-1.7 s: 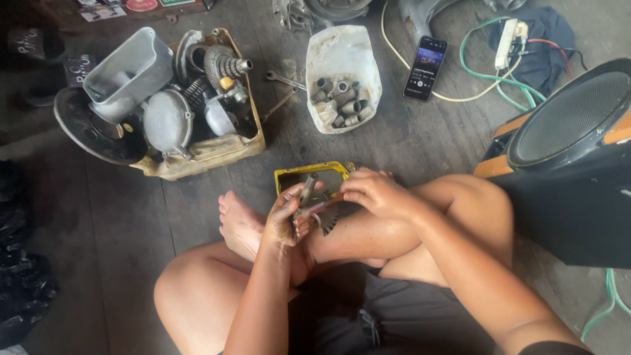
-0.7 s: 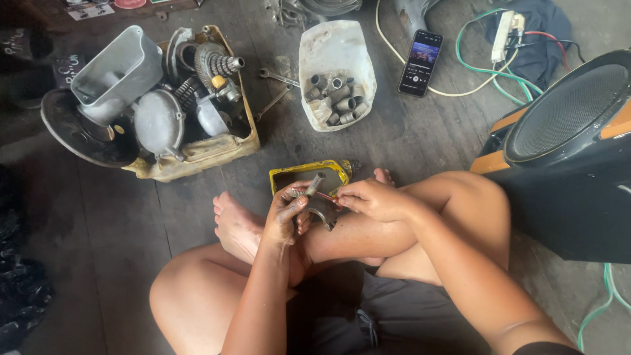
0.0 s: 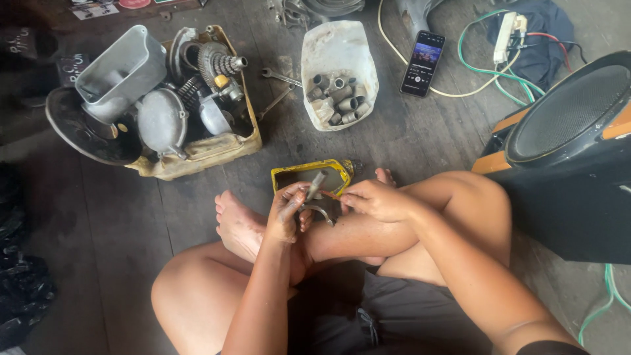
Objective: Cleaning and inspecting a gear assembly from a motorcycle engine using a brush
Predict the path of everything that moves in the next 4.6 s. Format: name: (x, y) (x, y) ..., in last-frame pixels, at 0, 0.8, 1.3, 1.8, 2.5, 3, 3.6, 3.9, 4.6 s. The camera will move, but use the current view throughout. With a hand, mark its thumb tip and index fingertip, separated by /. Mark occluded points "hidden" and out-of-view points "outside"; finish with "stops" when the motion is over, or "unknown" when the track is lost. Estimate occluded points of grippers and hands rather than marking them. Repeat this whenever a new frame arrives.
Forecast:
metal shaft with sector gear: (311, 199) (304, 183) (308, 183) (300, 178) (306, 181) (331, 183) (334, 186) (321, 189) (305, 182)
red toothbrush: (335, 198) (371, 166) (323, 184) (325, 183) (324, 191) (362, 150) (375, 171) (349, 161) (319, 183)
left hand: (299, 188)/(312, 187) (286, 176)/(309, 181) (286, 176)/(306, 176) (276, 175)/(301, 170) (291, 179)/(305, 173) (337, 202)/(332, 183) (347, 213)/(337, 198) (326, 198)/(326, 200) (312, 186)/(308, 186)
right hand: (344, 198)/(348, 214) (385, 180)/(379, 172) (346, 195)/(337, 191) (352, 194)/(338, 187) (341, 199)/(327, 191) (346, 173)/(348, 172) (356, 176)/(354, 174) (344, 179)/(341, 174) (341, 195)/(335, 192)

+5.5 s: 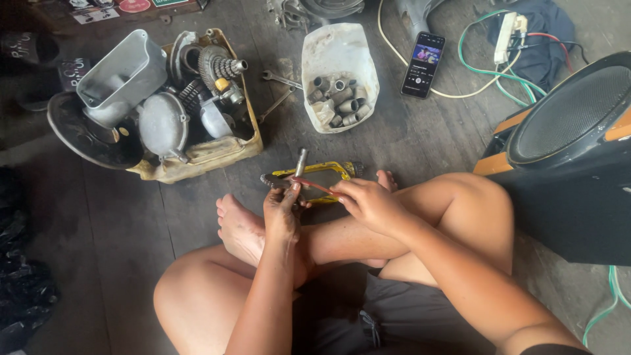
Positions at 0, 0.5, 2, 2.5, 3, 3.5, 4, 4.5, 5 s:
metal shaft with sector gear: (295, 179) (294, 179) (324, 187) (320, 185) (320, 185) (295, 187) stops
red toothbrush: (320, 187) (324, 188) (344, 191) (342, 193) (339, 183) (320, 194) (332, 191) (325, 197) (325, 195)
left hand: (296, 182)/(292, 185) (292, 182)/(291, 186) (331, 200)/(320, 175) (324, 196)/(312, 167) (326, 196)/(315, 169) (284, 181)/(296, 175) (287, 185)/(286, 193) (288, 190)/(307, 190) (287, 178)/(297, 189)
right hand: (340, 199)/(332, 193) (348, 202)/(344, 196) (350, 196)/(345, 193) (351, 199)/(344, 197) (353, 195)/(343, 190) (344, 200)/(330, 194) (347, 185)/(345, 186) (342, 194)/(335, 195) (339, 196)/(334, 198)

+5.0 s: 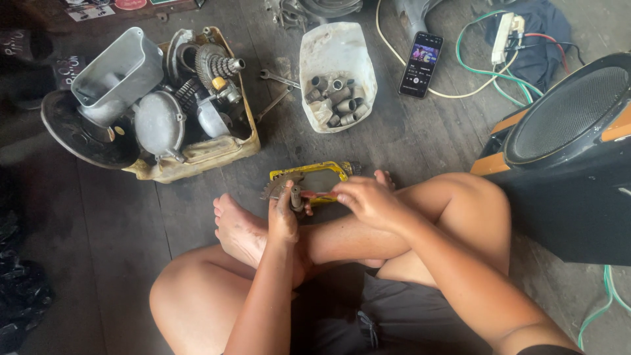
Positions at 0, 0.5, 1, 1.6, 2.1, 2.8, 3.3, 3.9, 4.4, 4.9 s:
metal shaft with sector gear: (292, 190) (291, 187) (300, 193) (298, 187) (298, 182) (307, 180) (316, 188) (316, 187) (319, 184) (312, 184)
red toothbrush: (324, 195) (326, 194) (331, 199) (336, 183) (353, 161) (342, 161) (342, 170) (343, 160) (337, 187) (345, 162)
left hand: (286, 177)/(297, 189) (280, 174)/(288, 175) (286, 169)/(314, 195) (285, 170)/(306, 194) (298, 178)/(308, 184) (305, 181)/(307, 192) (324, 198)/(331, 200) (329, 195)/(326, 209) (330, 198)/(327, 211) (323, 195)/(318, 207)
right hand: (339, 196)/(333, 198) (340, 201)/(336, 205) (347, 203)/(345, 211) (358, 199)/(353, 199) (368, 175)/(361, 168) (361, 173)/(355, 167) (362, 178)/(357, 174) (363, 169)/(357, 166) (355, 188)/(349, 184) (366, 172)/(361, 167)

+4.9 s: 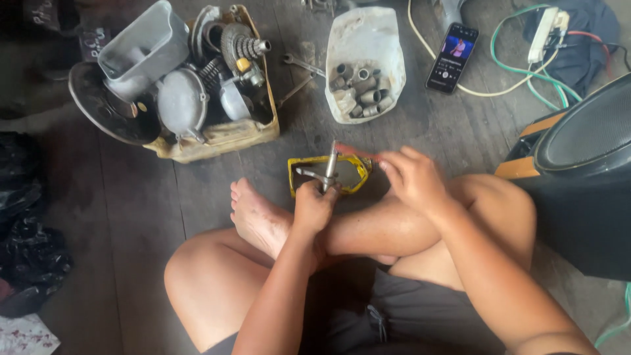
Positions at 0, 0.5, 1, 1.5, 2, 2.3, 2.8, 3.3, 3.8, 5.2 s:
red toothbrush: (363, 155) (366, 156) (347, 180) (348, 156) (345, 156) (345, 162) stops
right hand: (384, 166)/(380, 160) (384, 170)/(380, 164) (370, 186)/(365, 182) (367, 163)/(360, 155) (370, 169)/(360, 157) (370, 173)/(363, 165) (368, 174)/(360, 164) (370, 168)/(362, 162) (367, 174)/(364, 171) (369, 171)/(362, 162)

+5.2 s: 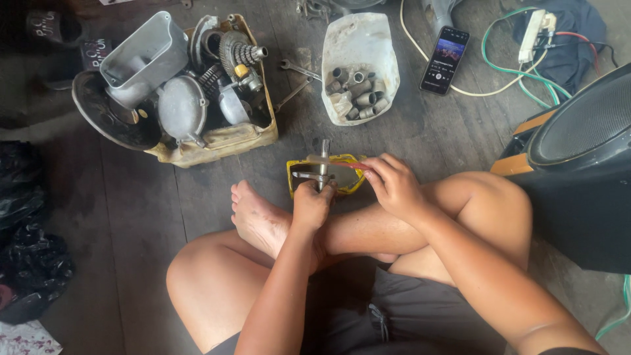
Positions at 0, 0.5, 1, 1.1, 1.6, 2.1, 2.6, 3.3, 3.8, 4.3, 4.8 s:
left hand: (335, 185)/(333, 199) (335, 185)/(333, 200) (335, 184)/(333, 199) (335, 184)/(334, 198) (336, 185)/(334, 199) (337, 184)/(334, 199) (339, 186)/(335, 197) (343, 186)/(337, 186) (345, 187)/(340, 185) (344, 194)/(339, 190) (344, 192)/(340, 190)
right hand: (365, 173)/(358, 164) (362, 170)/(357, 166) (361, 175)/(357, 170) (362, 172)/(358, 166) (363, 177)/(357, 169) (364, 173)/(361, 167) (366, 175)/(362, 168) (373, 172)/(375, 170) (366, 165)/(368, 165) stops

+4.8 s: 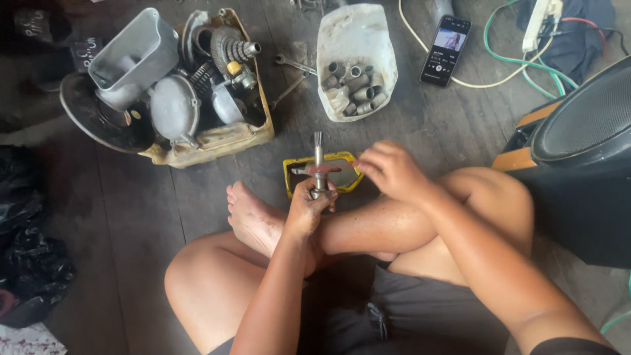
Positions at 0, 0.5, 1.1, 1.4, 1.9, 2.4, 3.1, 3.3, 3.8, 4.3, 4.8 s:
red toothbrush: (340, 167) (345, 168) (342, 168) (341, 167) (351, 176) (342, 170) (344, 170) (352, 166) (351, 159) (351, 170) (345, 167)
left hand: (341, 191)/(337, 189) (341, 190)/(337, 191) (338, 193)/(336, 191) (333, 194)/(335, 192) (339, 194)/(339, 183) (339, 195)/(340, 188) (340, 190)/(335, 187) (333, 188)/(327, 187) (336, 187)/(327, 183) (325, 186)/(322, 184) (328, 180)/(321, 178)
right hand: (358, 167)/(362, 165) (364, 165)/(370, 162) (360, 168)/(365, 168) (357, 167)/(359, 166) (368, 174)/(371, 174) (353, 170)/(356, 167) (357, 169)/(360, 166) (368, 162)/(372, 160) (365, 164)/(367, 163) (365, 170)/(370, 171) (365, 169)/(370, 172)

